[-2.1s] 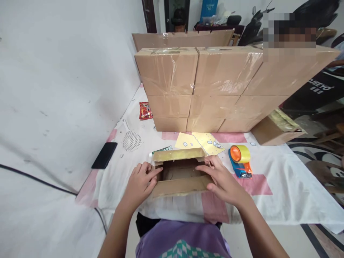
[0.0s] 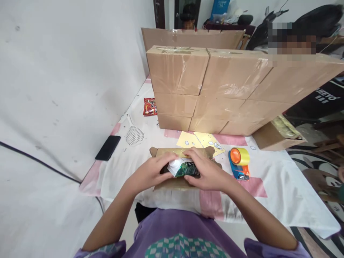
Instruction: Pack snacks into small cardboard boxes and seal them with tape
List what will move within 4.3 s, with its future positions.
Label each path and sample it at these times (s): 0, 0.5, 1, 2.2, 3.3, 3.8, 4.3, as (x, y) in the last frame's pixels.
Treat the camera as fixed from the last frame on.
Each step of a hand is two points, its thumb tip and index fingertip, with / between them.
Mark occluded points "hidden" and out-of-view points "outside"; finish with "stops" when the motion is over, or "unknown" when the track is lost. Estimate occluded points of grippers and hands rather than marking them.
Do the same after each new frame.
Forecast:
small cardboard box with yellow tape: (182, 172) (178, 164) (178, 161) (182, 160) (180, 158) (177, 159) (177, 159)
white and green drink carton: (182, 168) (186, 172) (176, 161) hidden hidden hidden hidden
orange and blue tape dispenser: (240, 163) (240, 163) (240, 163) (240, 163) (240, 163) (227, 171) (227, 197)
left hand: (174, 174)/(180, 161) (162, 146)/(165, 147) (164, 143)/(167, 144) (163, 160)/(163, 147) (178, 167)/(180, 158) (190, 185)/(198, 183) (220, 209)/(221, 215)
right hand: (186, 176)/(180, 159) (189, 176)/(186, 165) (180, 159)/(175, 158) (201, 150)/(196, 145) (249, 166)/(249, 162) (228, 168)/(223, 166) (236, 200)/(226, 199)

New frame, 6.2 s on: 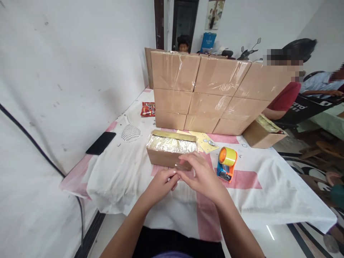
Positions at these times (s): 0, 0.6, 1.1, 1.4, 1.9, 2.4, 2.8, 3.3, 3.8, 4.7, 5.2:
small cardboard box with yellow tape: (172, 150) (172, 150) (171, 149) (170, 150) (169, 151) (165, 151) (161, 149) (159, 148) (159, 145) (271, 157) (268, 150)
small white label sticker: hidden hidden hidden hidden (206, 140) (199, 148) (194, 156) (193, 156) hidden hidden (279, 160)
left hand: (180, 174)/(176, 186) (178, 157)/(172, 142) (177, 159)/(180, 151) (178, 159)/(180, 152) (179, 162)/(180, 153) (178, 162)/(178, 154) (180, 163)/(176, 152) (184, 167)/(176, 151) (152, 147)/(151, 147) (202, 140)/(200, 135) (130, 112)/(126, 111)
right hand: (181, 171)/(178, 161) (189, 133)/(186, 128) (193, 127)/(194, 120) (210, 136)/(208, 136) (209, 144)/(207, 142) (200, 146)/(200, 147) (195, 153)/(195, 153) (194, 154)/(194, 158) (190, 169)/(201, 139) (265, 163)/(313, 172) (181, 125)/(184, 115)

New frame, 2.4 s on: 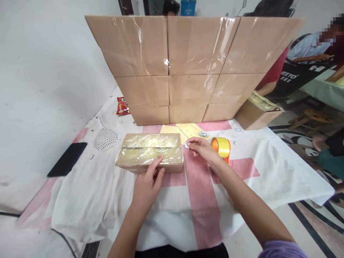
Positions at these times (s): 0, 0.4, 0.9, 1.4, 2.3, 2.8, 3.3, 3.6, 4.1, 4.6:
small cardboard box with yellow tape: (151, 153) (144, 151) (141, 151) (142, 147) (265, 134) (263, 128) stops
red snack packet: (123, 107) (123, 107) (123, 107) (123, 107) (123, 107) (123, 107) (102, 97) (90, 82) (105, 134) (126, 139)
small cardboard box with yellow tape: hidden hidden hidden hidden (117, 97) (117, 97) (116, 89) (106, 94) (120, 159) (92, 190)
small white label sticker: (187, 145) (182, 154) (181, 155) hidden hidden (280, 144) stops
left hand: (162, 169)/(161, 157) (165, 170)/(158, 156) (170, 174)/(159, 155) (122, 160)/(125, 156) (188, 136)/(186, 129) (96, 114)/(92, 112) (105, 95)/(104, 95) (95, 98)/(97, 97) (92, 148)/(94, 150) (78, 150)/(90, 147)
right hand: (186, 143)/(187, 144) (182, 153)/(183, 151) (182, 153)/(183, 158) (177, 175)/(187, 135) (262, 146)/(314, 148) (157, 122)/(158, 107) (114, 99)/(125, 88) (106, 103)/(114, 91) (107, 212)/(100, 185) (163, 146)/(159, 151)

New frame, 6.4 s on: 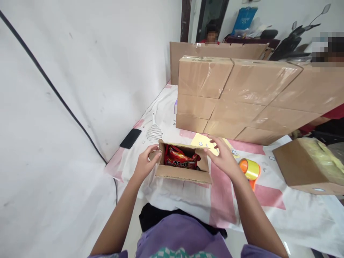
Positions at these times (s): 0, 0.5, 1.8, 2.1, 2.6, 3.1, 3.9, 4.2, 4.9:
orange and blue tape dispenser: (249, 173) (249, 173) (224, 186) (234, 180) (240, 192) (240, 191) (248, 188) (241, 181) (241, 182)
small cardboard box with yellow tape: (183, 162) (189, 162) (192, 156) stops
left hand: (159, 154)/(159, 148) (163, 184)/(169, 152) (226, 200)/(227, 200) (226, 202)/(226, 208) (219, 212)/(222, 218) (217, 210)/(215, 215) (181, 171)/(180, 170) (187, 163)/(185, 162) (191, 167)/(189, 161)
right hand: (205, 151)/(203, 141) (205, 141)/(198, 142) (246, 185)/(229, 191) (254, 179)/(244, 193) (273, 199)/(253, 205) (278, 194)/(258, 205) (275, 185)/(262, 190) (250, 171)/(243, 178) (205, 169)/(201, 170)

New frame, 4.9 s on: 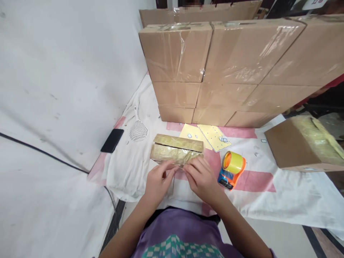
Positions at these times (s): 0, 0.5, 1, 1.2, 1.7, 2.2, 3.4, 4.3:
small cardboard box with yellow tape: (177, 150) (176, 152) (176, 151) (177, 151) (177, 150) (173, 149) (229, 145) (293, 139)
small white label sticker: hidden hidden hidden (222, 139) (226, 135) (198, 155) hidden hidden
left hand: (173, 168)/(172, 161) (177, 165)/(181, 157) (177, 163)/(182, 157) (177, 162)/(182, 156) (176, 162)/(182, 156) (173, 162)/(177, 155) unknown
right hand: (187, 171)/(183, 173) (181, 146)/(184, 150) (230, 136)/(226, 134) (226, 140)/(221, 137) (227, 135)/(225, 137) (199, 156)/(199, 157) (269, 209)/(276, 188) (288, 161)/(301, 160)

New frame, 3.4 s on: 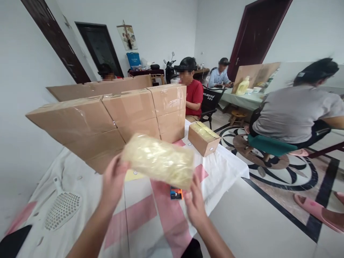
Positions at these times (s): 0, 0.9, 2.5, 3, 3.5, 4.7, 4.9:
small cardboard box with yellow tape: (159, 161) (201, 134) (210, 133) stops
small cardboard box with yellow tape: hidden hidden hidden (78, 135) (80, 137) (109, 206) (106, 209)
right hand: (184, 192)/(185, 174) (200, 149)/(206, 145) (85, 187)/(82, 192) (45, 147)/(50, 141) (70, 141)/(76, 136) (94, 246)/(101, 241) (108, 254)/outside

